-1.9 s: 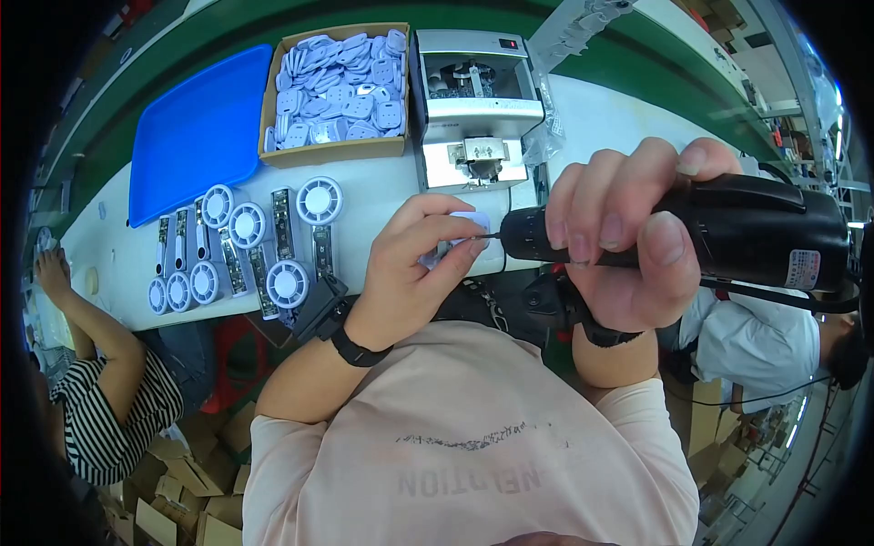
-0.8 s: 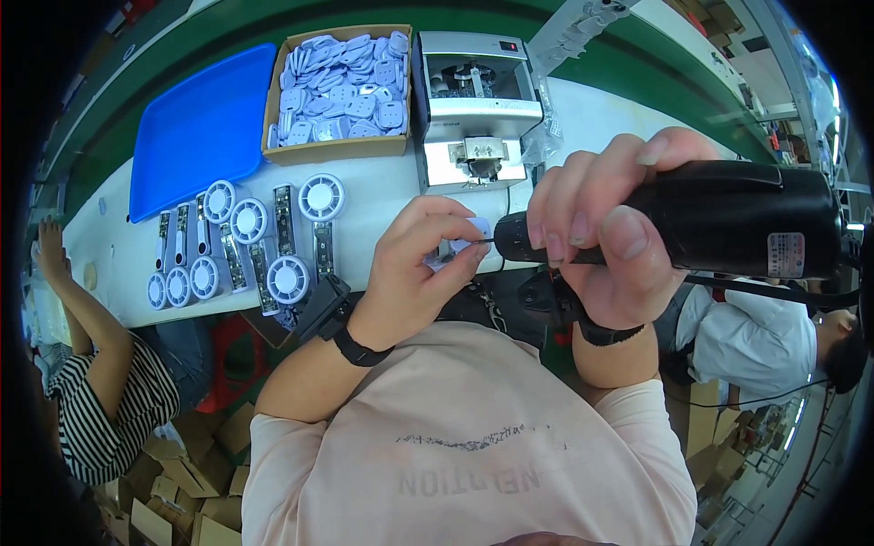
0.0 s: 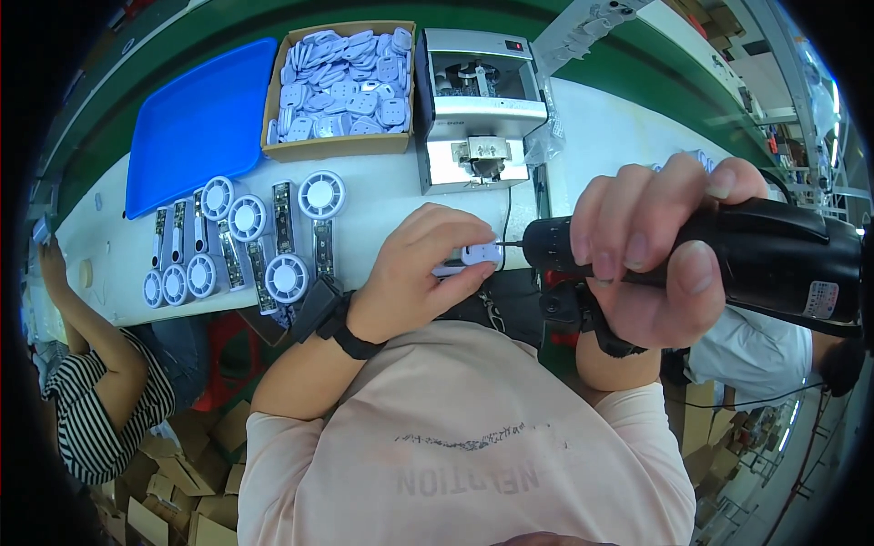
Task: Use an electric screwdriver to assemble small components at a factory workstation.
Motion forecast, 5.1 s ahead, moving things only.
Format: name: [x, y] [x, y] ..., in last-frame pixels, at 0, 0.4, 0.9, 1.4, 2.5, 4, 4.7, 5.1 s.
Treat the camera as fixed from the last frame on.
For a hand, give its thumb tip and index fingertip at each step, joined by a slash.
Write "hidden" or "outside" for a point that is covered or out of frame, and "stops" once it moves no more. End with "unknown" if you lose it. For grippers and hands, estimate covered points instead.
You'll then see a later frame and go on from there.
black electric screwdriver: [680, 227] [677, 226] [656, 249] [601, 103] [642, 249] [686, 230] [700, 234] [568, 238]
lavender handheld fan body: [464, 259] [464, 258] [478, 262] [466, 257] [469, 256] [123, 306] hidden hidden
lavender handheld fan body: hidden hidden hidden [645, 183] [645, 183] [645, 183] [650, 199] [493, 240]
left hand: [485, 267]/[489, 236] [484, 266]/[483, 231] [495, 279]/[494, 240] [482, 279]/[478, 233] [489, 273]/[482, 230] [119, 278]/[98, 269] [152, 220]/[142, 203] [356, 108]/[364, 89]

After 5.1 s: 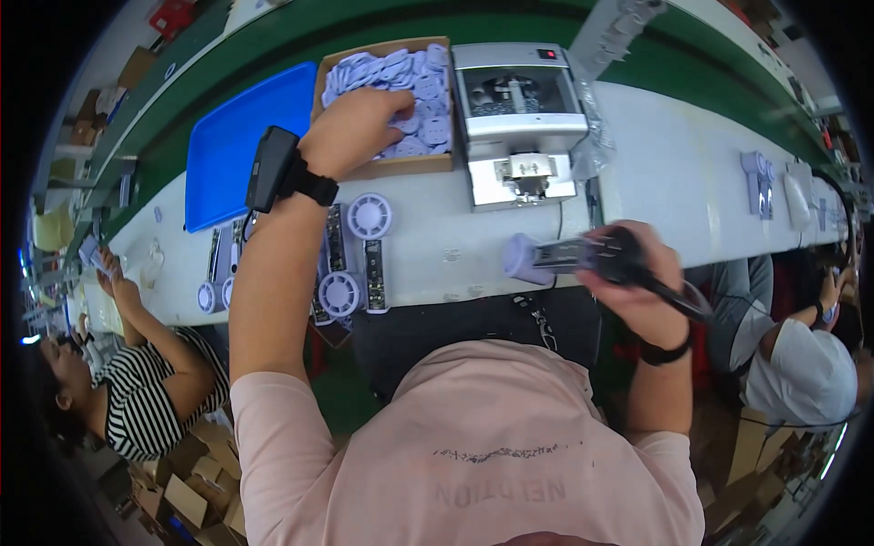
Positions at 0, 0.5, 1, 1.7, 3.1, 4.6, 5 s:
black electric screwdriver: [617, 257] [598, 236] [710, 202] [706, 212] [584, 135] [704, 292] [692, 281]
lavender handheld fan body: [544, 257] [535, 257] [501, 271] [503, 265] [507, 271] [512, 265] [512, 264]
small lavender end cap: hidden [556, 253] [519, 266] [516, 255] [519, 264] [526, 255] [526, 254]
left hand: [402, 127]/[407, 107] [538, 278]/[558, 251] [516, 299]/[533, 275] [520, 275]/[519, 236] [523, 287]/[515, 256] [526, 278]/[523, 262] [525, 278]/[521, 262]
right hand: [592, 277]/[605, 241] [555, 281]/[564, 231] [634, 209]/[668, 157] [652, 182]/[682, 112] [534, 154]/[558, 111] [663, 303]/[703, 173] [636, 290]/[672, 168]

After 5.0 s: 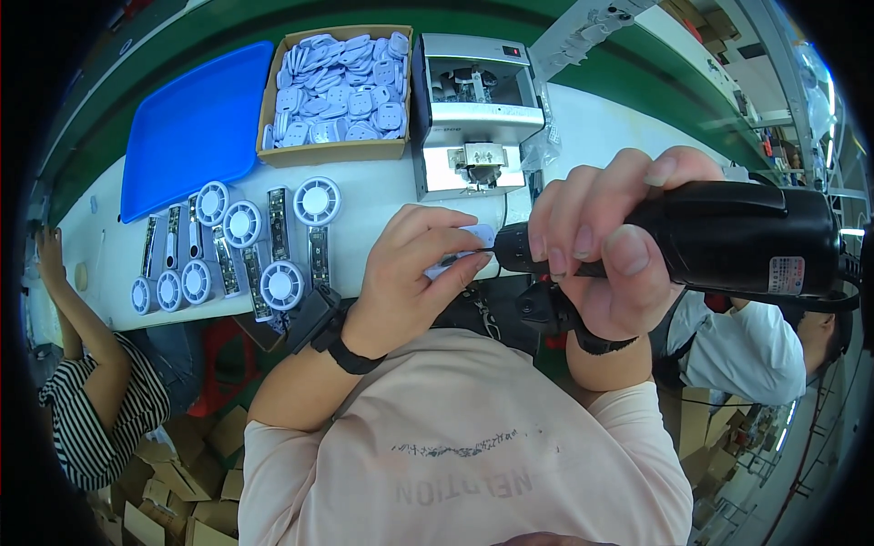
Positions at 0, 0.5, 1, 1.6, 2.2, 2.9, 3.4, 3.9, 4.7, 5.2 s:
black electric screwdriver: [676, 239] [682, 239] [655, 203] [680, 333] [635, 297] [705, 210] [717, 210] [578, 225] [551, 208] [654, 207]
lavender handheld fan body: [462, 251] [460, 253] [455, 250] [374, 253] hidden hidden hidden hidden hidden hidden
lavender handheld fan body: hidden hidden hidden hidden [718, 202] [696, 190] [681, 197] [539, 229] [581, 219] [543, 224]
small lavender end cap: [479, 239] [478, 245] [472, 239] [383, 215] hidden hidden hidden hidden hidden hidden
small lavender end cap: hidden hidden hidden hidden hidden hidden hidden [333, 117] [502, 235] [474, 252]
left hand: [477, 264]/[475, 247] [475, 268]/[479, 232] [479, 262]/[474, 231] [397, 266]/[359, 182] [133, 254]/[119, 222] [153, 250]/[144, 228] [345, 114]/[359, 98] [324, 125]/[319, 115] [502, 230]/[504, 210] [479, 273]/[486, 230]
right hand: [627, 250]/[656, 146] [637, 248]/[670, 147] [534, 214]/[590, 136] [659, 327]/[689, 292] [613, 291]/[624, 279] [692, 214]/[697, 216] [703, 214]/[715, 217] [551, 257]/[563, 218] [514, 234]/[517, 202] [598, 210]/[610, 173]

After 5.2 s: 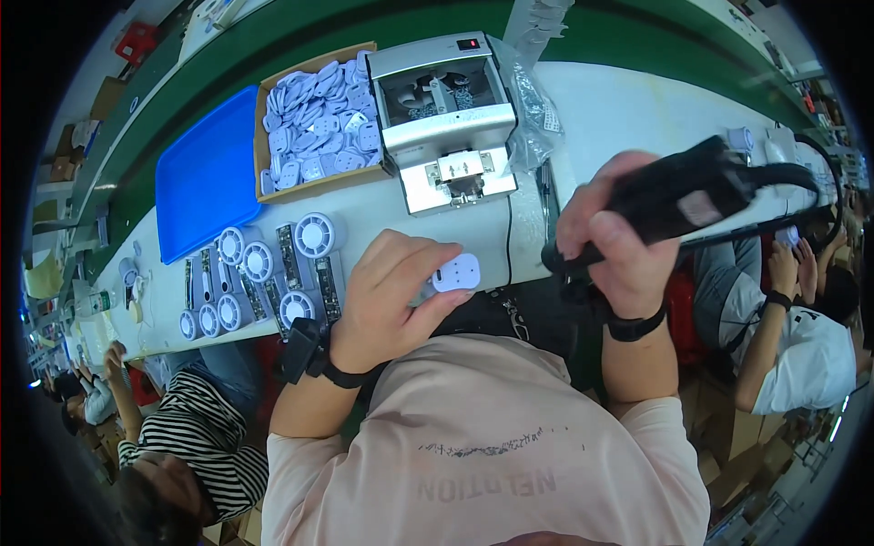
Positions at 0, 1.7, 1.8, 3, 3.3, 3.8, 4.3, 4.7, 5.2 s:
black electric screwdriver: [653, 205] [591, 267] [591, 270] [570, 131] [543, 140] [668, 238] [618, 320] [616, 291] [586, 294]
lavender handheld fan body: [440, 278] [437, 289] [439, 287] [443, 297] [443, 299] [438, 286] [441, 287] [449, 280] [459, 277]
small lavender end cap: [456, 273] [479, 267] [481, 267] [470, 286] [470, 289] [467, 267] [469, 265] [470, 259] [478, 261]
left hand: [466, 292]/[463, 250] [489, 281]/[480, 249] [491, 282]/[482, 250] [481, 305]/[468, 267] [478, 304]/[466, 269] [478, 286]/[465, 248] [480, 281]/[473, 253] [480, 282]/[479, 260] [489, 281]/[487, 260]
right hand: [577, 218]/[594, 168] [499, 274]/[540, 159] [491, 272]/[527, 160] [476, 139]/[507, 105] [446, 158]/[473, 128] [617, 217]/[623, 108] [521, 312]/[554, 197] [483, 289]/[525, 201] [488, 296]/[530, 204]

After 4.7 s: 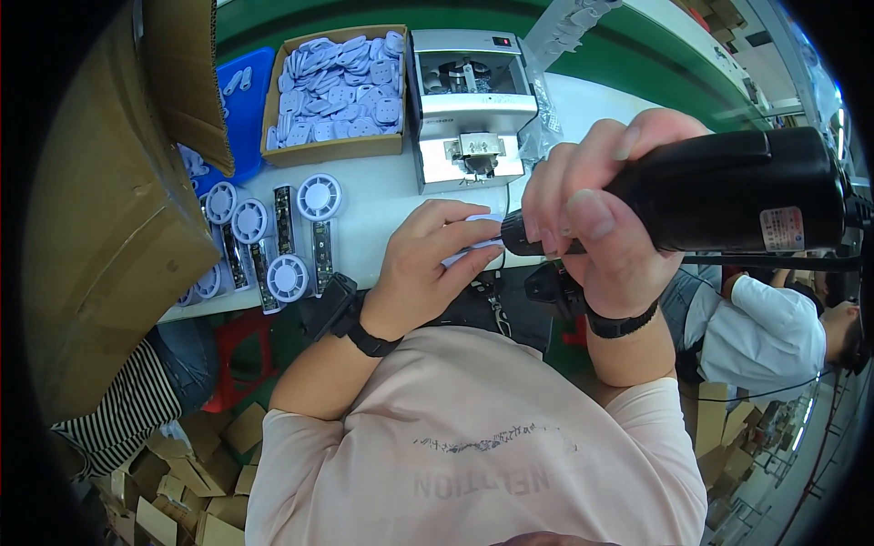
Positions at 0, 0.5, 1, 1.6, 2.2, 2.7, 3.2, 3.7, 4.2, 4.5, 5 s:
black electric screwdriver: [680, 198] [658, 203] [706, 239] [685, 216] [682, 201] [659, 223] [535, 199] [529, 212] [536, 213] [534, 209] [553, 208]
lavender handheld fan body: [471, 242] [479, 241] [454, 235] [359, 221] stops
lavender handheld fan body: [659, 175] [659, 175] [659, 175] [659, 175] [655, 171] [606, 225] [499, 224] [506, 227] [518, 225] [517, 222] [505, 221]
small lavender end cap: [485, 229] [492, 232] [457, 208] hidden hidden hidden hidden hidden hidden hidden hidden
small lavender end cap: hidden hidden hidden hidden [340, 118] [370, 141] [471, 209] [495, 227] [494, 234] [495, 226] [503, 230]
left hand: [490, 254]/[495, 230] [499, 253]/[502, 231] [452, 238]/[461, 195] [350, 191]/[351, 156] [341, 124]/[342, 105] [359, 149]/[362, 134] [470, 239]/[472, 192] [491, 246]/[491, 217] [494, 260]/[501, 235] [499, 259]/[504, 227] [492, 257]/[507, 225]
right hand: [570, 204]/[616, 135] [574, 211]/[615, 140] [699, 226]/[722, 185] [659, 214]/[669, 216] [664, 207]/[676, 207] [615, 244]/[637, 205] [500, 249]/[510, 190] [498, 258]/[504, 197] [505, 261]/[508, 202] [504, 255]/[507, 195] [515, 253]/[522, 204]

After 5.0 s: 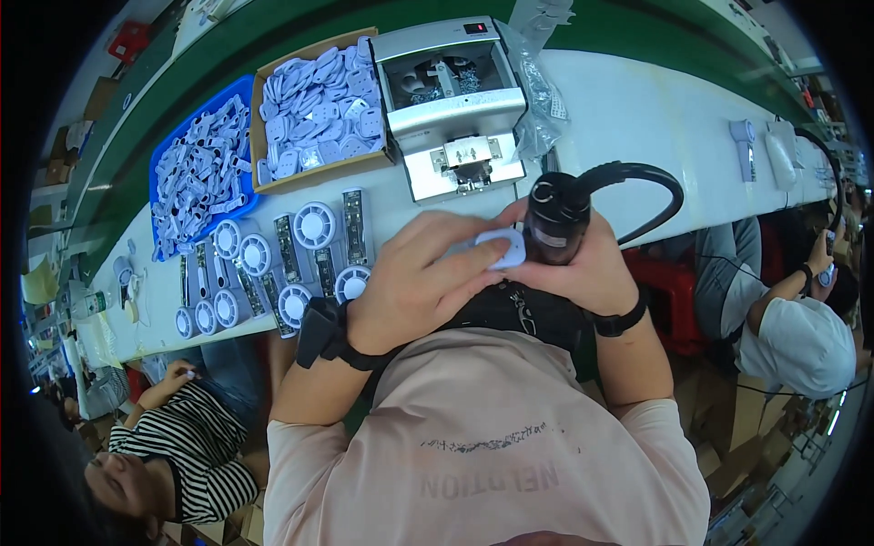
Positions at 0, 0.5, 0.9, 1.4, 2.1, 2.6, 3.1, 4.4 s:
black electric screwdriver: [556, 218] [567, 119] [639, 165] [619, 174] [652, 173] [580, 111] [502, 114] [646, 275]
lavender handheld fan body: [489, 251] [442, 264] [432, 261] [451, 263] [442, 269] [433, 271] [438, 270] [457, 255]
small lavender end cap: [500, 248] [464, 256] [464, 246] [479, 249] [473, 259] [465, 255] [468, 254] [477, 242]
left hand: [492, 277]/[501, 245] [462, 279]/[466, 252] [469, 265]/[465, 232] [477, 266]/[474, 234] [477, 279]/[464, 240] [467, 275]/[453, 239] [471, 275]/[459, 241] [482, 268]/[484, 245]
right hand: [515, 272]/[521, 216] [451, 150]/[490, 100] [537, 168]/[575, 90] [481, 207]/[519, 67] [515, 184]/[581, 77] [472, 134]/[503, 99] [454, 153]/[476, 108] [488, 288]/[558, 158]

